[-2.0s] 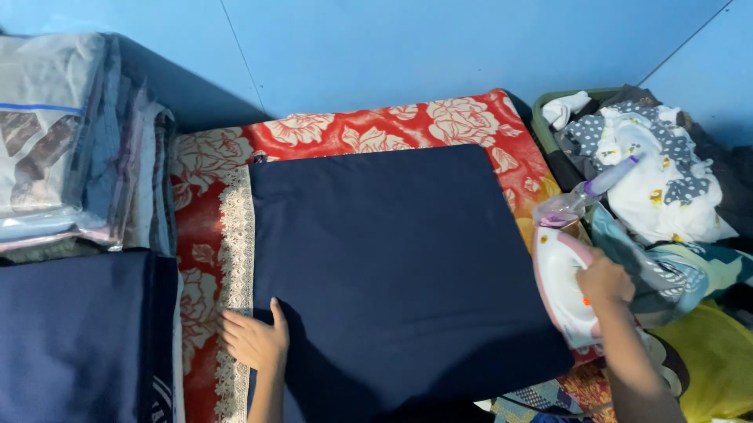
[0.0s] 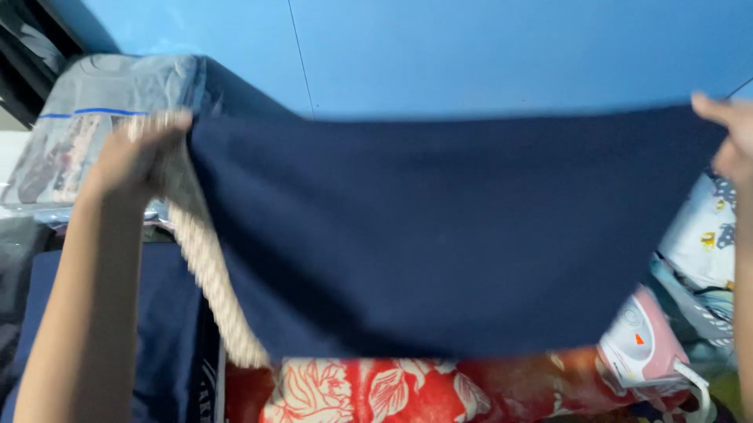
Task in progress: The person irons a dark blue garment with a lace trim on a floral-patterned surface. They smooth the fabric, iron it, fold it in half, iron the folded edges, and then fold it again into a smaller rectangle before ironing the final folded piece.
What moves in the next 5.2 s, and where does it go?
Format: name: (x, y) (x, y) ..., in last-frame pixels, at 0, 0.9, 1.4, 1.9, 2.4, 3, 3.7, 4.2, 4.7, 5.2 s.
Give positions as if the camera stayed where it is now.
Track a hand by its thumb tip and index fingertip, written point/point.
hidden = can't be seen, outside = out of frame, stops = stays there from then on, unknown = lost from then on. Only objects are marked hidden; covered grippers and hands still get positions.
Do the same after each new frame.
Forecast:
dark blue garment with lace trim: (429, 235) (397, 241) (394, 246) (397, 259) (399, 257) (398, 247) (401, 246) (398, 234) (399, 233) (396, 217)
left hand: (188, 120)/(182, 126) (264, 319)/(250, 327) (264, 308)/(255, 313) (263, 338)/(257, 351) (279, 281)/(266, 304) (283, 278)/(275, 281) (283, 320)/(307, 304) (277, 309)/(293, 285) (275, 236)/(276, 236) (306, 210)/(291, 200)
right hand: (696, 76)/(710, 110) (556, 283)/(565, 294) (548, 265)/(566, 277) (556, 283)/(573, 294) (531, 237)/(546, 241) (537, 223)/(544, 227) (540, 263)/(546, 244) (564, 235)/(568, 233) (517, 194)/(521, 194) (474, 206)/(485, 183)

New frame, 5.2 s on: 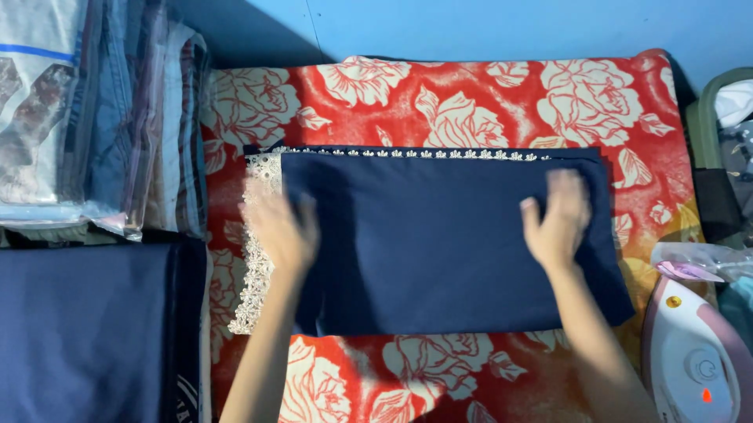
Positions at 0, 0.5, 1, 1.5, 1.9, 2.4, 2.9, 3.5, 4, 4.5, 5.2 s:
dark blue garment with lace trim: (429, 242) (432, 254) (434, 296) (425, 295) stops
pink and white iron: (697, 355) (697, 355) (697, 355) (697, 355) (697, 355) (697, 355) (681, 359) (369, 326) (314, 287) (356, 285) (584, 295)
left hand: (306, 202)/(285, 185) (275, 300)/(256, 327) (259, 328)/(248, 348) (391, 312)/(377, 274) (404, 309)/(388, 270) (394, 308)/(371, 268) (338, 292)/(310, 258) (267, 280)/(263, 250) (264, 283)/(258, 252) (303, 237)/(301, 211) (311, 241)/(302, 211)
right hand: (534, 206)/(558, 177) (592, 268)/(637, 276) (637, 277)/(663, 291) (610, 312)/(627, 316) (615, 316)/(631, 321) (532, 320)/(551, 304) (709, 371)/(744, 364) (372, 333)/(383, 315) (290, 280)/(312, 273) (345, 273)/(363, 269) (596, 282)/(615, 278)

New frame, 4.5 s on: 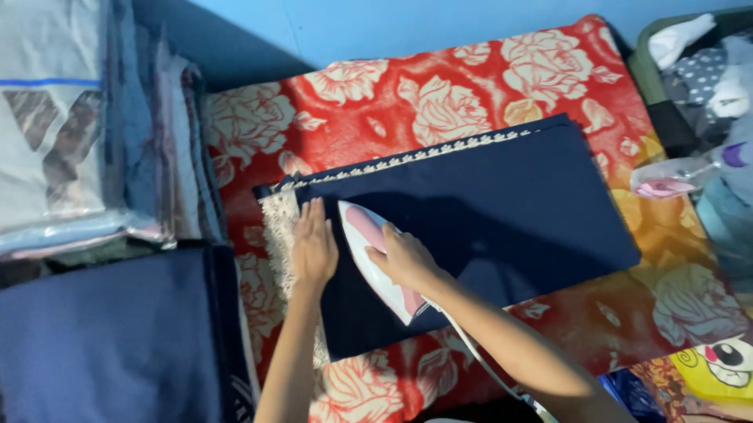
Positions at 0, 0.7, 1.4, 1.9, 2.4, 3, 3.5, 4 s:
dark blue garment with lace trim: (453, 235) (453, 235) (456, 239) (483, 241) (521, 208) (492, 220) (497, 209) (500, 216)
pink and white iron: (384, 258) (587, 229) (696, 297) (702, 285) stops
left hand: (327, 224)/(320, 201) (334, 229)/(319, 204) (316, 264)/(275, 280) (317, 277)/(294, 295) (474, 252)/(454, 218) (439, 261)/(408, 228) (447, 273)/(412, 239) (424, 274)/(392, 254)
right hand: (372, 247)/(387, 242) (592, 216)/(606, 210) (681, 270)/(735, 263) (427, 216)/(427, 200) (465, 199)/(431, 208) (426, 185)/(455, 156) (412, 183)/(414, 153) (480, 274)/(507, 246)

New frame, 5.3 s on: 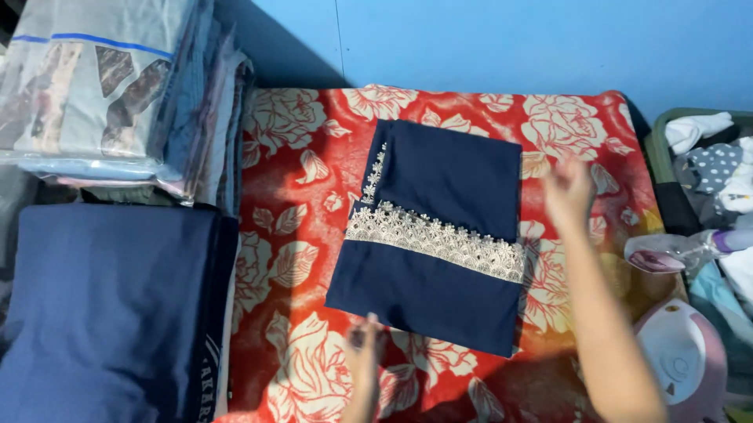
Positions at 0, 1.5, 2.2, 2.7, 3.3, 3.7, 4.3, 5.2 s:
dark blue garment with lace trim: (433, 235) (436, 273) (441, 269) (431, 256) (431, 243) (431, 275) stops
left hand: (369, 318)/(363, 322) (392, 292)/(382, 266) (337, 324)/(376, 284) (365, 269)/(348, 279) (357, 265)/(353, 285) (353, 308)/(343, 334) (346, 299)/(350, 303) (399, 276)/(376, 243)
right hand: (544, 170)/(560, 157) (512, 277)/(526, 274) (535, 298)/(497, 275) (512, 244)/(503, 236) (514, 248)/(515, 265) (522, 287)/(528, 285) (521, 286)/(529, 284) (469, 240)/(483, 217)

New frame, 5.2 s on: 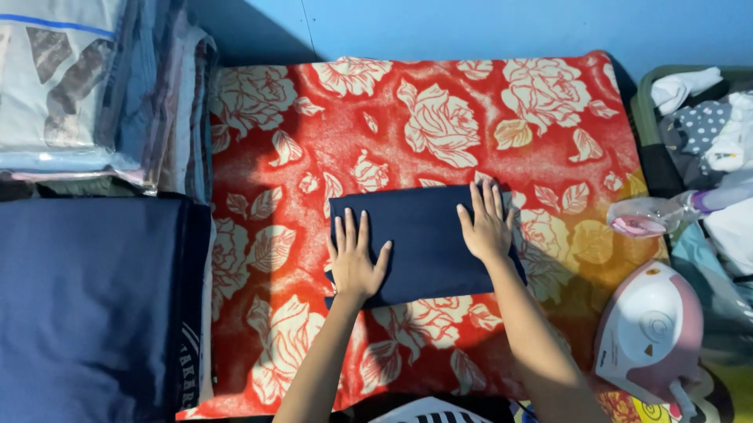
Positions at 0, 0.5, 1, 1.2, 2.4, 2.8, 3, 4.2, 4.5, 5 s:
pink and white iron: (651, 329) (651, 329) (646, 327) (538, 296) (413, 244) (445, 246) (508, 240) (523, 263) (529, 266) (594, 311)
left hand: (389, 244)/(364, 212) (393, 266)/(373, 234) (342, 278)/(335, 263) (338, 289)/(341, 283) (362, 235)/(358, 209) (381, 236)/(367, 212) (388, 236)/(368, 211) (390, 240)/(366, 212) (387, 246)/(362, 217) (388, 304)/(391, 267)
right hand: (460, 204)/(473, 180) (484, 248)/(499, 224) (657, 318)/(682, 330) (554, 302)/(558, 276) (403, 231)/(420, 225) (441, 235)/(458, 225) (508, 225)/(528, 217) (529, 252)/(540, 245) (537, 250)/(551, 248) (498, 300)/(493, 265)

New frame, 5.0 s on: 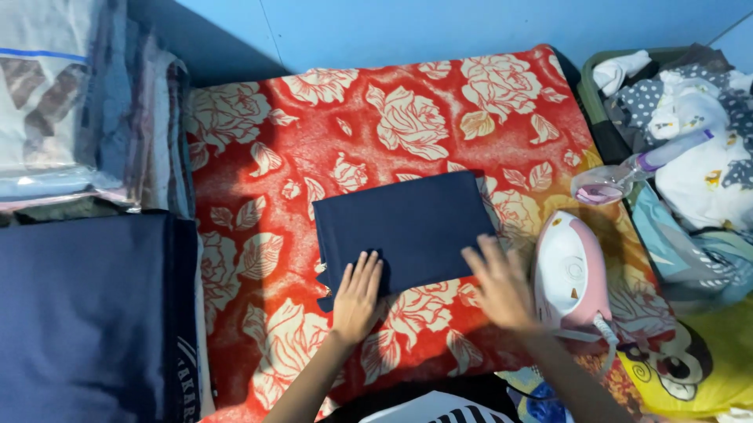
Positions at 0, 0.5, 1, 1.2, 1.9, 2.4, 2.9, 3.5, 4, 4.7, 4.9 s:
dark blue garment with lace trim: (405, 235) (407, 224) (414, 259) (410, 256) (401, 261) stops
pink and white iron: (571, 274) (571, 274) (571, 274) (571, 274) (424, 260) (351, 264) (387, 266) (473, 238) (523, 265) (398, 286) (400, 304)
left hand: (382, 299)/(379, 261) (341, 274)/(344, 247) (345, 251)/(319, 241) (355, 279)/(330, 277) (294, 270)/(341, 268) (299, 262)/(340, 250) (343, 254)/(347, 260) (341, 257)/(345, 261) (353, 274)/(351, 274) (297, 283)/(347, 274) (293, 282)/(347, 271)
right hand: (485, 277)/(476, 245) (486, 240)/(485, 222) (476, 206)/(503, 184) (495, 237)/(519, 209) (433, 258)/(437, 233) (346, 263)/(360, 253) (389, 267)/(401, 260) (475, 229)/(487, 228) (533, 255)/(537, 252) (410, 286)/(402, 272) (415, 315)/(403, 298)

